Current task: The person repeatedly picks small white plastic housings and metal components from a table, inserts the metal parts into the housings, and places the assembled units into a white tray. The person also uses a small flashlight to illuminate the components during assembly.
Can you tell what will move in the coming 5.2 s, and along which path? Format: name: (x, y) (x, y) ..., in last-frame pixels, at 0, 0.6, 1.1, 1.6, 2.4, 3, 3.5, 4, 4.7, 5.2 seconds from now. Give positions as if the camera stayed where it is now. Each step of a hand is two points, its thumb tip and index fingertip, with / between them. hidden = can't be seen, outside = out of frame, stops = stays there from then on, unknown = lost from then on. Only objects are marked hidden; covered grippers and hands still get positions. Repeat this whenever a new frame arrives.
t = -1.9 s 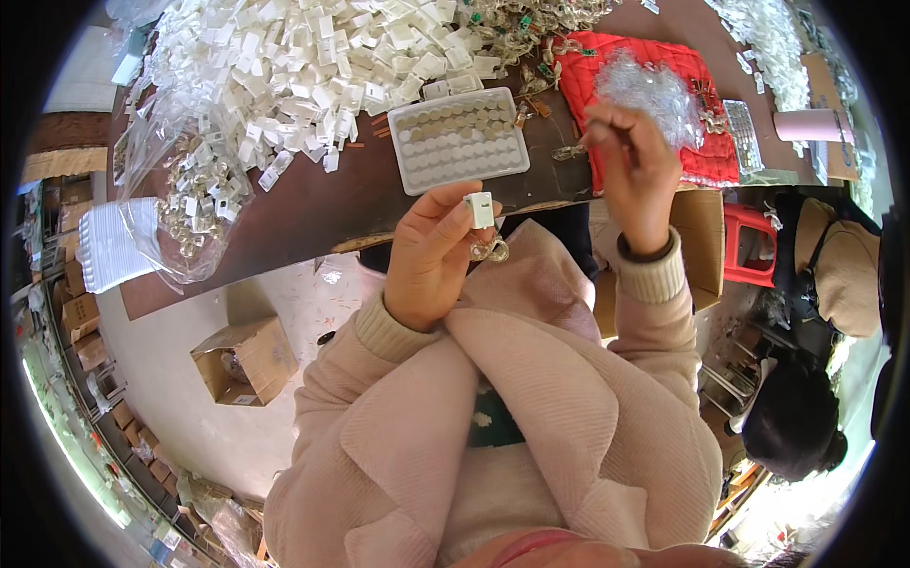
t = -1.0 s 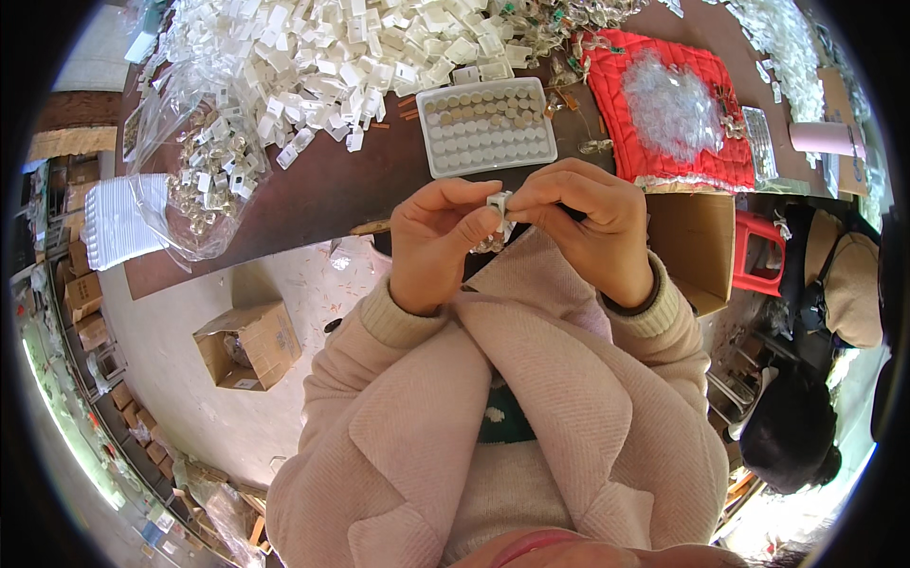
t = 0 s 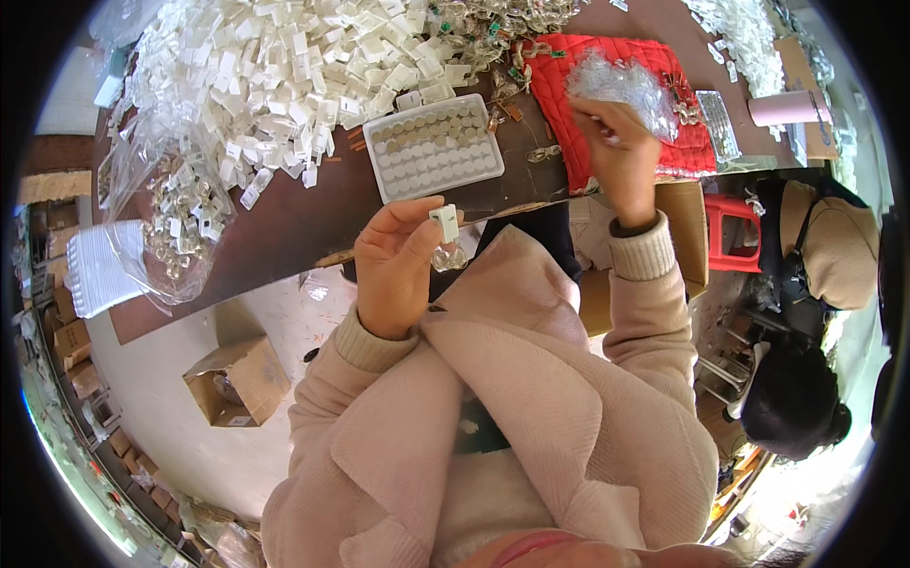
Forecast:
white hinged plastic housing: hidden hidden hidden hidden (279, 162) (388, 197) (382, 204) (375, 210) (370, 204) (371, 189)
coiled LED wire with green circuit board: (545, 153) (545, 153) (505, 181) (461, 213) (455, 188) (417, 188) (412, 189) (403, 220) (393, 226) (379, 210)
left hand: (430, 229)/(434, 203) (422, 224)/(432, 199) (419, 230)/(428, 205) (441, 222)/(447, 209) (288, 142)/(277, 133) (387, 211)/(392, 186) (404, 228)/(390, 181) (396, 236)/(375, 217) (383, 237)/(362, 221) (373, 222)/(364, 206)
right hand: (581, 117)/(581, 100) (634, 108)/(626, 88) (531, 119)/(534, 105) (478, 226)/(469, 201) (471, 195)/(464, 178) (432, 199)/(425, 180) (429, 202)/(422, 181) (421, 229)/(410, 207) (422, 246)/(402, 221) (414, 232)/(397, 214)

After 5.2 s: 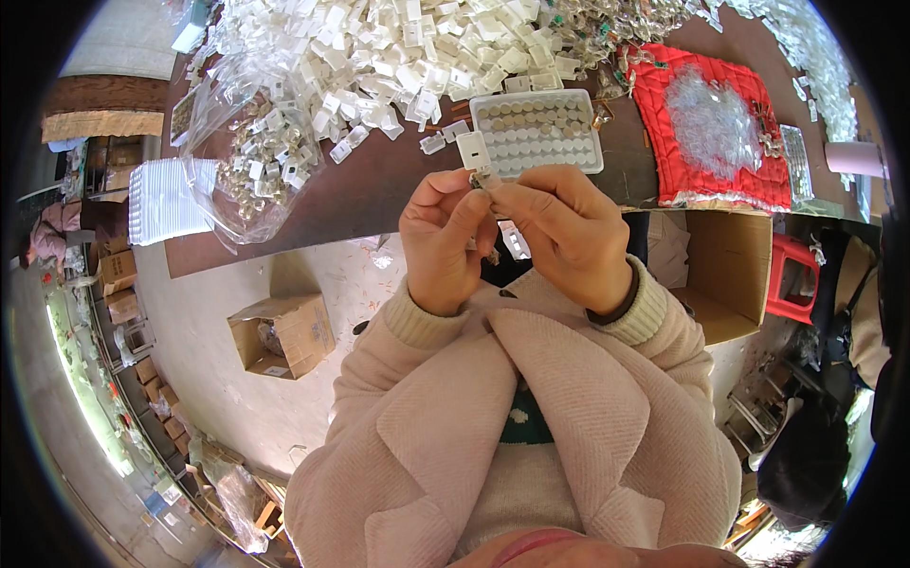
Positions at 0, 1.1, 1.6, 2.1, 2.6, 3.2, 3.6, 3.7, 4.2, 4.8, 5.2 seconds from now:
white hinged plastic housing: (476, 162) (471, 170) (465, 172) (469, 172) (470, 172) (478, 184) (487, 176) (491, 174) (499, 167) (476, 165) (476, 164)
coiled LED wire with green circuit board: (479, 185) (484, 192) (493, 206) (543, 223) (546, 209) (486, 252) (489, 247) (491, 246) (503, 234) (499, 227) (496, 225)
left hand: (472, 195)/(464, 177) (481, 205)/(459, 187) (474, 203)/(450, 186) (473, 199)/(450, 187) (468, 203)/(450, 187) (465, 203)/(465, 186) (468, 196)/(473, 178) (471, 192)/(476, 174) (484, 194)/(486, 174) (462, 185)/(462, 171) (459, 185)/(460, 169)
right hand: (514, 212)/(502, 190) (512, 216)/(501, 185) (503, 216)/(509, 174) (502, 213)/(513, 175) (504, 212)/(504, 171) (578, 148)/(573, 130) (565, 146)/(556, 128) (562, 143)/(551, 127) (529, 199)/(515, 173) (521, 149)/(505, 126) (502, 161)/(497, 148)

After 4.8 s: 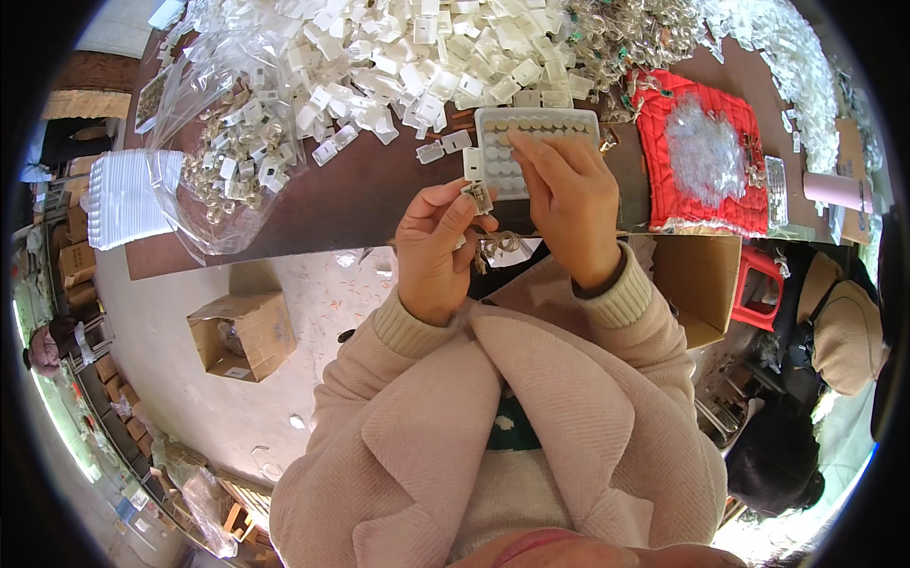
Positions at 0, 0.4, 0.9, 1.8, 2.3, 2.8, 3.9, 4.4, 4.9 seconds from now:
white hinged plastic housing: (476, 180) (476, 179) (491, 192) (510, 225) (502, 225) (538, 240) stops
coiled LED wire with green circuit board: (496, 247) (493, 245) (503, 263) (516, 283) (515, 286) (538, 297) (540, 291) stops
left hand: (460, 201)/(460, 185) (457, 200)/(458, 182) (469, 214)/(474, 197) (483, 230)/(497, 215) (481, 217)/(497, 214) (516, 229)/(524, 222) (522, 227)/(533, 221) stops
right hand: (526, 168)/(513, 143) (507, 179)/(506, 167) (514, 209)/(511, 196) (524, 219)/(525, 201) (520, 242)/(518, 232) (621, 222)/(619, 203) (677, 172)/(680, 161) (678, 153)/(681, 144) (701, 159)/(701, 151)

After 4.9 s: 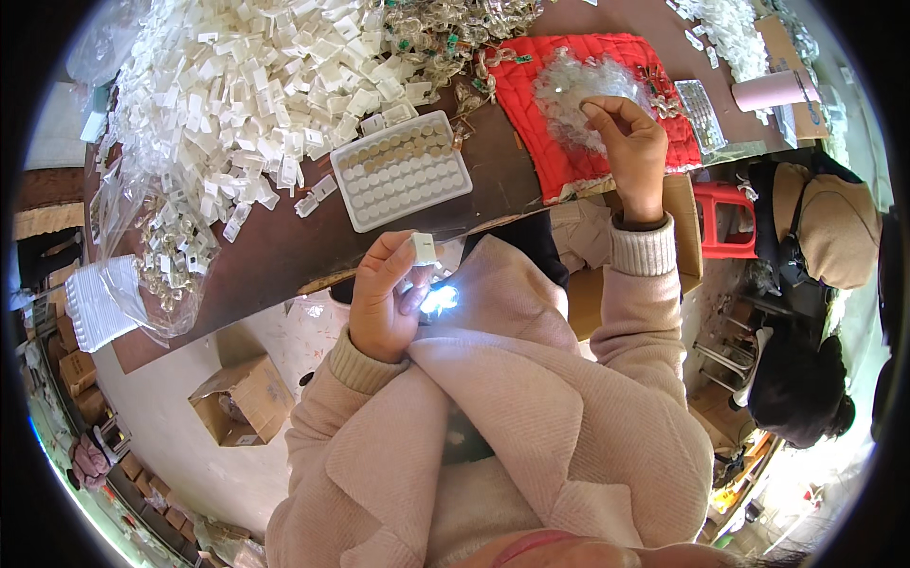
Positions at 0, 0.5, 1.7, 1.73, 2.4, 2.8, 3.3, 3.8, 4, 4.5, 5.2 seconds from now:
white hinged plastic housing: (422, 250) (425, 247) (401, 268) (400, 268) (313, 300) hidden hidden hidden hidden (333, 268) hidden
white hinged plastic housing: (316, 196) (316, 196) (316, 196) (316, 196) (322, 223) (327, 240) (347, 240) (359, 237) (360, 229) (342, 235) (348, 229)
coiled LED wire with green circuit board: (438, 300) (437, 297) (397, 308) (395, 308) (337, 315) (353, 326) (365, 314) (375, 311) (383, 308) hidden hidden
coiled LED wire with green circuit board: hidden hidden hidden hidden hidden hidden (479, 122) (532, 75) (455, 164) (367, 242) (369, 242)
left hand: (402, 246)/(415, 235) (401, 250)/(408, 228) (389, 275)/(386, 253) (389, 276)/(385, 253) (290, 261)/(310, 258) (322, 262)/(344, 245) (342, 258)/(348, 242) (351, 253)/(359, 242) (361, 256)/(360, 239) (356, 252)/(344, 243) (352, 258)/(341, 231)
right hand: (588, 111)/(586, 103) (484, 217)/(479, 201) (423, 258)/(417, 254) (421, 260)/(415, 255) (328, 211)/(324, 212) (375, 257)/(350, 250) (489, 127)/(480, 107) (527, 86)/(523, 65) (466, 182)/(447, 145) (408, 263)/(377, 249) (385, 243)/(381, 232)

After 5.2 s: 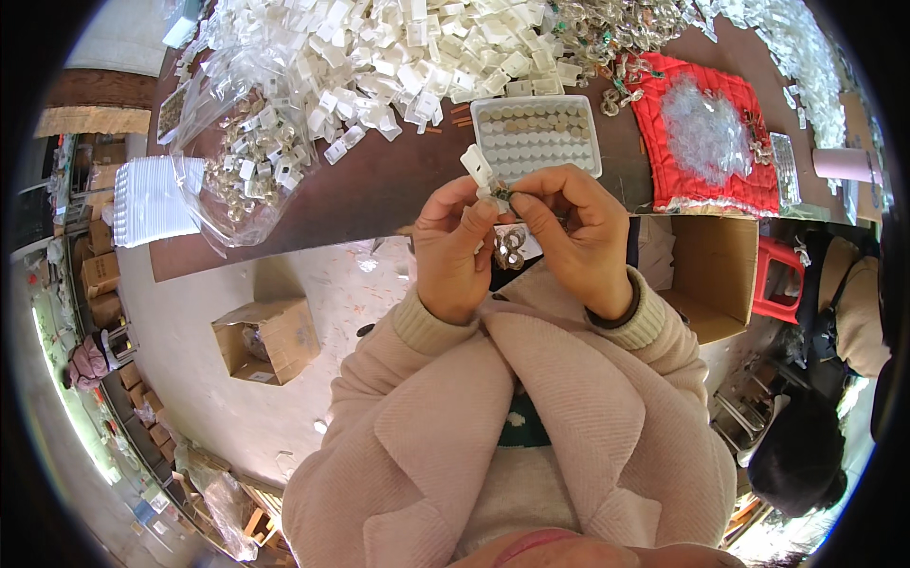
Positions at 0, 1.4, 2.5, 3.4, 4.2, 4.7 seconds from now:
white hinged plastic housing: (483, 177) (472, 187) (477, 172) (475, 173) (475, 177) (500, 198)
coiled LED wire with green circuit board: (502, 196) (498, 250) (498, 241) (490, 243) (497, 251) (509, 262)
left hand: (479, 207)/(471, 179) (469, 217)/(457, 203) (463, 199)/(465, 178) (462, 193)/(465, 179) (457, 200)/(466, 186) (476, 204)/(492, 189)
right hand: (520, 201)/(520, 189) (502, 227)/(508, 201) (518, 175)/(513, 161) (530, 134)/(516, 119) (496, 213)/(491, 188) (510, 192)/(503, 176)

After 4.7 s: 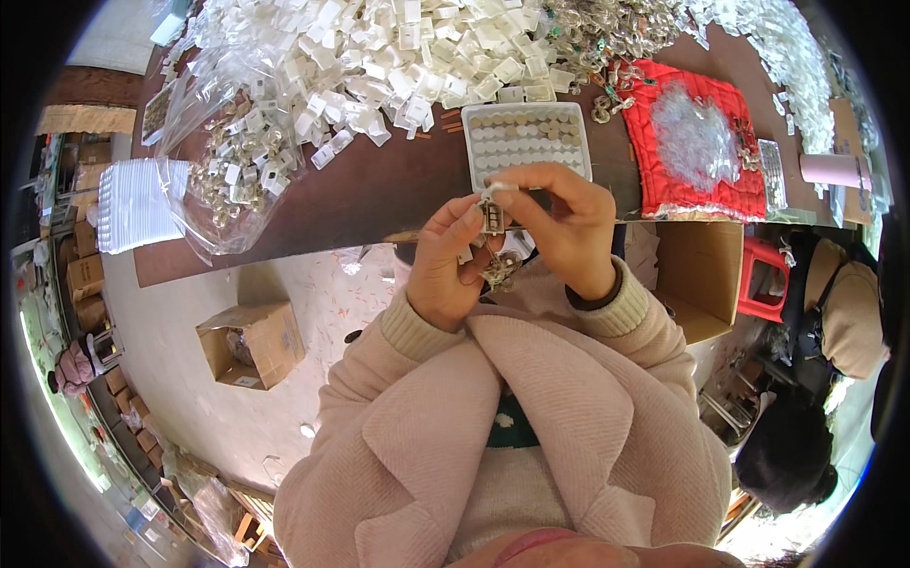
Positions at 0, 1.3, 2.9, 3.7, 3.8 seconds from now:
white hinged plastic housing: (492, 207) (519, 225) (531, 233) stops
coiled LED wire with green circuit board: (499, 270) (529, 274) (519, 278) (528, 277) (529, 279)
left hand: (467, 212)/(482, 196) (495, 216)/(506, 209) (516, 231)/(518, 213) (512, 222)/(522, 208) (513, 223)/(522, 210)
right hand: (501, 201)/(494, 184) (671, 178)/(670, 168) (554, 250)/(551, 220) (607, 204)/(613, 181) (580, 222)/(586, 200)

